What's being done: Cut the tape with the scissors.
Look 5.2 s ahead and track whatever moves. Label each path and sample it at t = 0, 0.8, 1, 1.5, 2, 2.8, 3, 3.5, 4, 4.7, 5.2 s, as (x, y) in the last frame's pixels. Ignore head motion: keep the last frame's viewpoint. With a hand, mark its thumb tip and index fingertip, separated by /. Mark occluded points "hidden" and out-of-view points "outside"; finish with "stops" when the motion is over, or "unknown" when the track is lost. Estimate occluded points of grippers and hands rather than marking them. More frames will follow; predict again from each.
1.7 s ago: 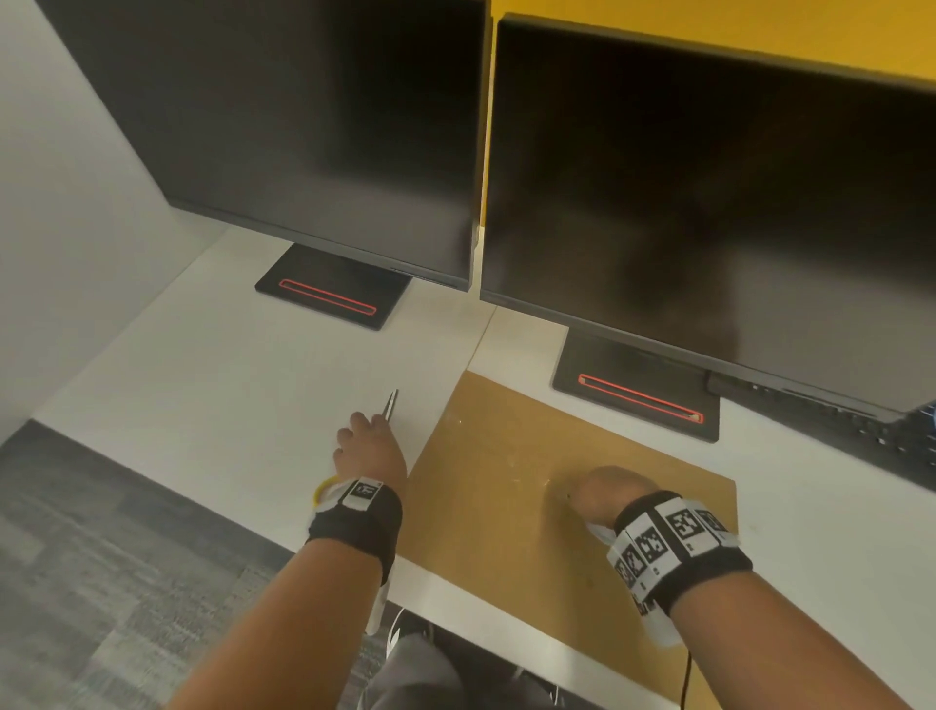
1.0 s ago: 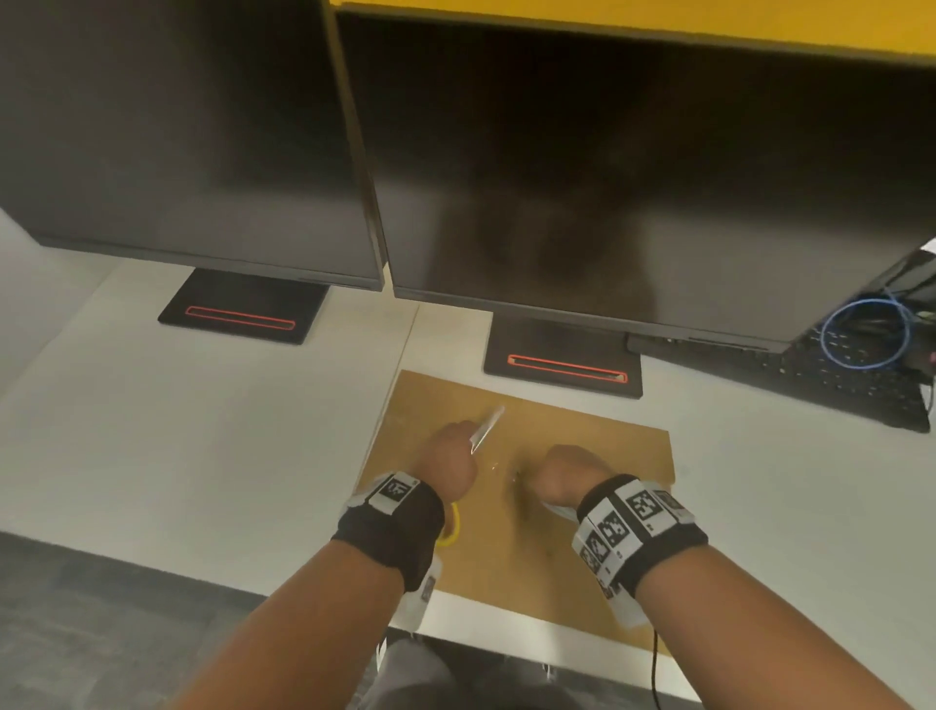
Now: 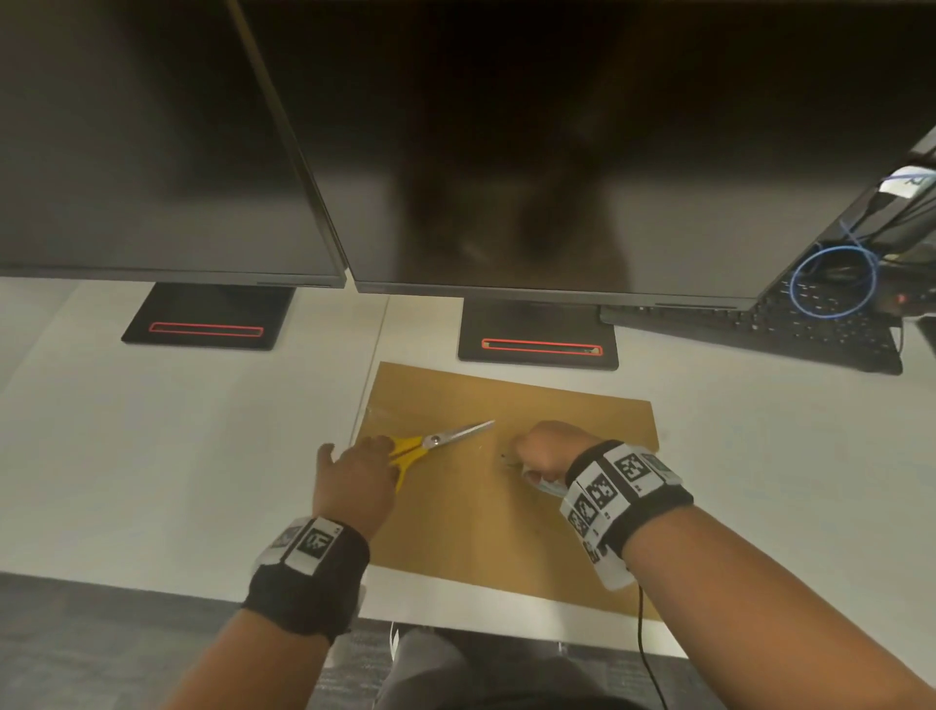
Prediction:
yellow-handled scissors: (429, 442) (437, 456) (441, 453) (453, 448) (453, 448) (423, 414) (428, 418) (425, 408) (430, 410) (445, 411) (445, 411)
roll of clear tape: (547, 483) (547, 477) (550, 474) (552, 474) (552, 474) (561, 476) (571, 465) (572, 467) (577, 466) (590, 468) (582, 459)
left hand: (397, 460)/(391, 433) (398, 474)/(409, 443) (394, 480)/(405, 457) (419, 453)/(426, 431) (419, 446)/(420, 445) (402, 445)/(388, 438) (393, 446)/(392, 440) (396, 433)/(389, 439) (399, 434)/(397, 432) (517, 493)/(516, 441) (521, 471)/(523, 437)
right hand: (525, 456)/(537, 479) (521, 440)/(532, 466) (521, 440)/(531, 465) (521, 441)/(533, 464) (524, 444)/(536, 463) (530, 436)/(543, 459) (541, 421)/(552, 449) (542, 421)/(554, 453) (546, 419)/(561, 451) (560, 423)/(581, 454) (567, 421)/(580, 446)

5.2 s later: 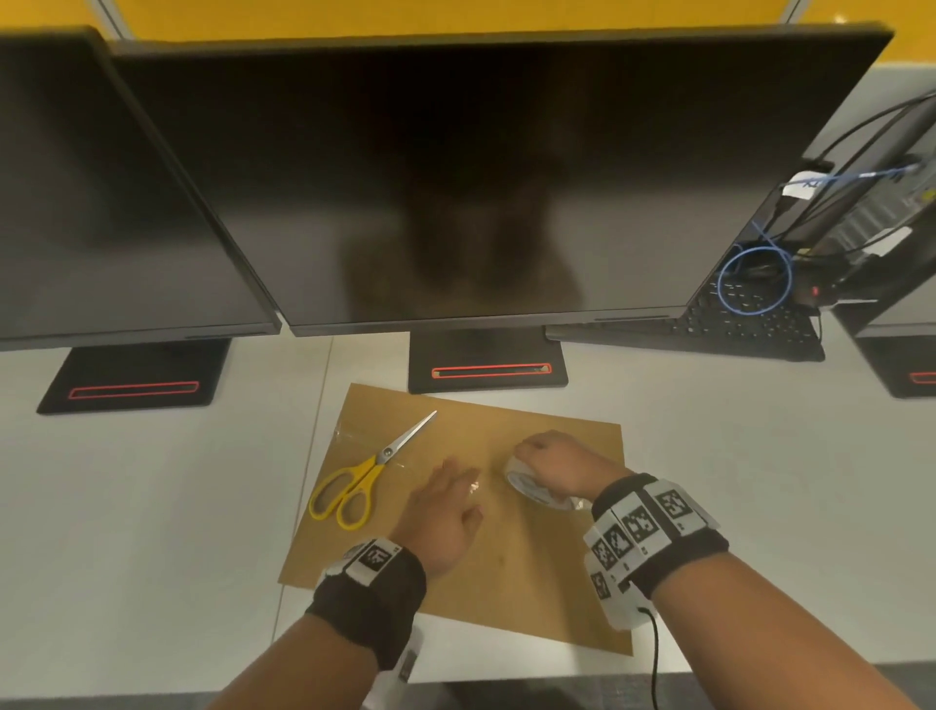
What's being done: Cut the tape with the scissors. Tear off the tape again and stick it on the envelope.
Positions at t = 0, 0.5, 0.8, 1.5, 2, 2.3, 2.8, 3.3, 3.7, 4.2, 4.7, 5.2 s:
roll of clear tape: (538, 485) (476, 463) (467, 467) (520, 464) (529, 468) (534, 459) (532, 452) (527, 456) (510, 457) hidden hidden hidden
left hand: (480, 504)/(480, 467) (487, 437)/(489, 459) (477, 442)/(483, 464) (529, 464)/(508, 482) (539, 466)/(531, 481) (550, 439)/(536, 461) (568, 432)/(519, 443) (562, 427)/(531, 441) (551, 425)/(511, 448) (532, 438)/(538, 434) (525, 445)/(529, 456) (540, 448)/(524, 446)
right hand: (520, 447)/(534, 472) (475, 442)/(470, 464) (476, 437)/(493, 439) (549, 459)/(547, 465) (554, 460)/(550, 458) (566, 445)/(562, 452) (607, 430)/(600, 438) (617, 458)/(617, 456) (631, 457)/(615, 459) (625, 449)/(616, 459) (623, 452)/(615, 462) (608, 463)/(591, 461)

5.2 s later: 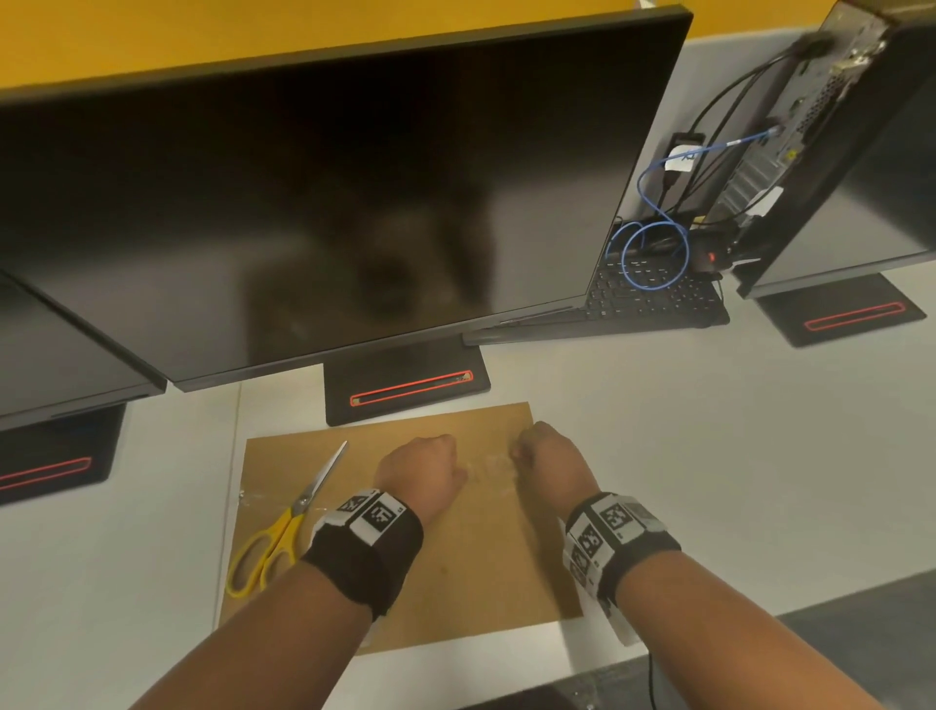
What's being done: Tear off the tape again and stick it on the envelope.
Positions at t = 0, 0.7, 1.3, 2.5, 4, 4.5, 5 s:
roll of clear tape: hidden (420, 494) hidden (377, 512) hidden (317, 505) (325, 527)
left hand: (464, 462)/(449, 463) (445, 460)/(418, 477) (407, 487)/(397, 489) (391, 483)/(362, 517) (348, 504)/(346, 500) (345, 527)/(347, 514) (364, 536)/(351, 539)
right hand: (537, 462)/(521, 463) (509, 461)/(515, 448) (510, 469)/(500, 469) (418, 487)/(451, 482) (385, 510)/(446, 470) (408, 497)/(444, 482) (429, 488)/(444, 483)

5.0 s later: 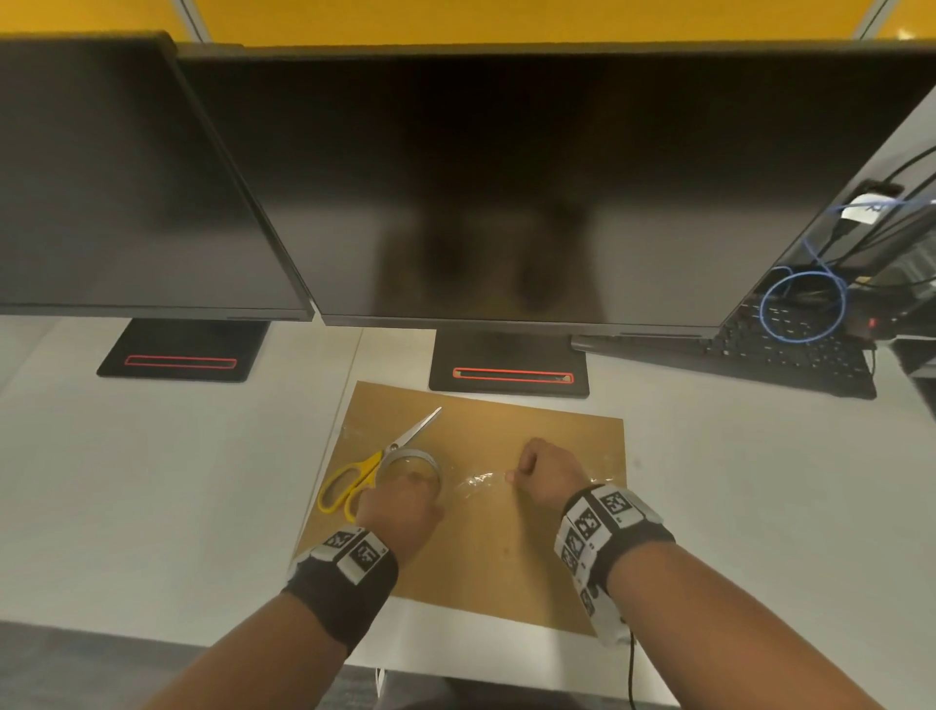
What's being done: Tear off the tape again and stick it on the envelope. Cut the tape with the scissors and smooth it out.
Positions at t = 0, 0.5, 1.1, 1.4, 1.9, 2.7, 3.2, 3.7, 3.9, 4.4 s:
yellow-handled scissors: (386, 452) (407, 434) (407, 417) (431, 352) (498, 413) (544, 478) (525, 489) (518, 491) (519, 494) (522, 499)
roll of clear tape: (409, 476) (419, 480) (419, 480) (419, 480) (419, 480) (439, 475) stops
left hand: (442, 495)/(428, 494) (401, 417)/(397, 416) (411, 415)/(406, 409) (424, 368)/(440, 355) (480, 367)/(504, 370) (440, 499)/(454, 438) (448, 500)/(458, 443) stops
right hand: (509, 471)/(526, 472) (506, 472)/(497, 471) (489, 479)/(488, 468) (485, 458)/(483, 453) (485, 464)/(494, 458) (569, 506)/(535, 465) (551, 485)/(517, 474) (562, 485)/(514, 475) (557, 488)/(513, 477) (556, 497)/(515, 488)

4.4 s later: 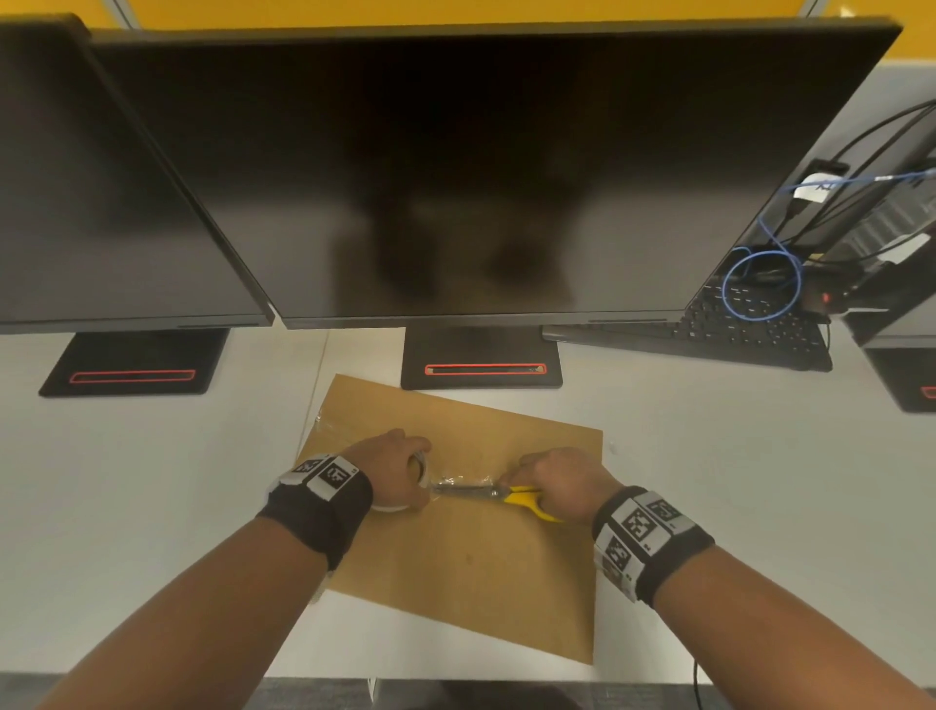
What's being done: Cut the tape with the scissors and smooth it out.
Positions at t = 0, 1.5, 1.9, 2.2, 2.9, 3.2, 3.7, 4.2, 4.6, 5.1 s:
yellow-handled scissors: (502, 493) (494, 535) stops
roll of clear tape: (409, 474) (384, 522) hidden hidden hidden hidden (343, 541) stops
brown envelope: (455, 508) (455, 508) (430, 500) stops
left hand: (431, 494)/(433, 442) (396, 559)/(395, 473) (457, 524)/(455, 464) (471, 528)/(456, 475) (480, 536)/(455, 475) (462, 524)/(440, 473) (424, 516)/(406, 478) (366, 494)/(373, 471) (320, 496)/(327, 463) (326, 497)/(328, 462)
right hand: (535, 489)/(494, 482) (515, 523)/(495, 517) (471, 510)/(463, 468) (470, 508)/(477, 459) (510, 475)/(537, 433) (501, 465)/(523, 438) (421, 518)/(434, 477) (410, 511)/(407, 469) (417, 506)/(407, 469) (422, 504)/(406, 471)

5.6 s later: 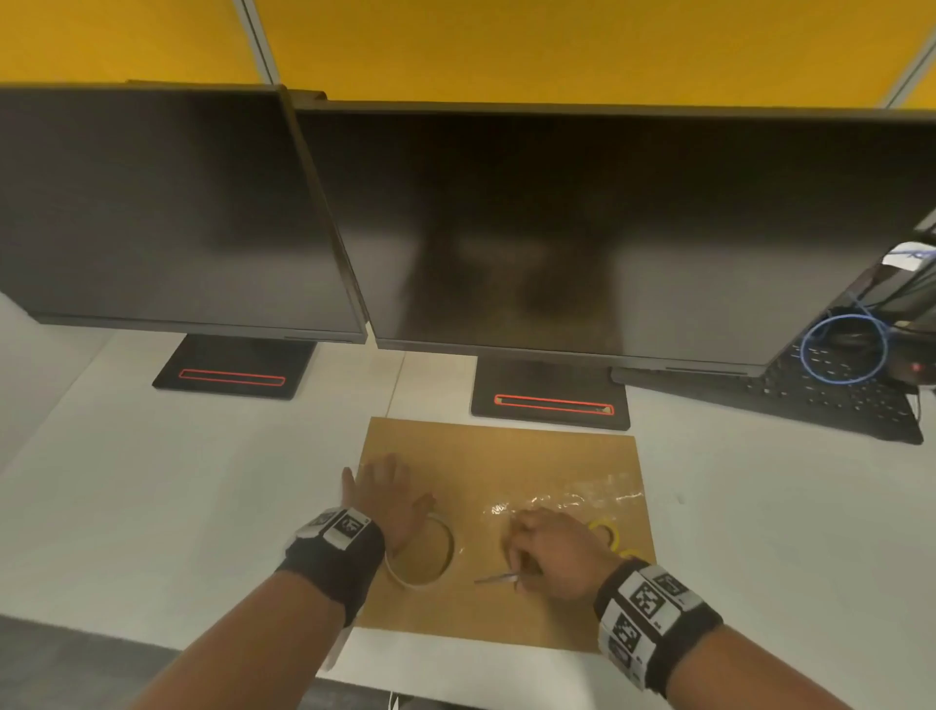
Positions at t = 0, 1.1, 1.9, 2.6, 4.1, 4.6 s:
yellow-handled scissors: (526, 574) (354, 447) (277, 490) (291, 474) (306, 506) (306, 506)
roll of clear tape: (420, 550) (420, 550) (410, 546) (413, 545) (700, 560) (754, 591)
left hand: (431, 491)/(404, 463) (375, 441)/(368, 439) (294, 472)/(292, 479) (303, 472)/(295, 475) (576, 539)/(573, 485) (576, 537)/(573, 483)
right hand: (514, 584)/(509, 562) (423, 458)/(423, 447) (424, 517)/(414, 507) (435, 507)/(418, 510) (733, 548)/(722, 541) (798, 583)/(777, 570)

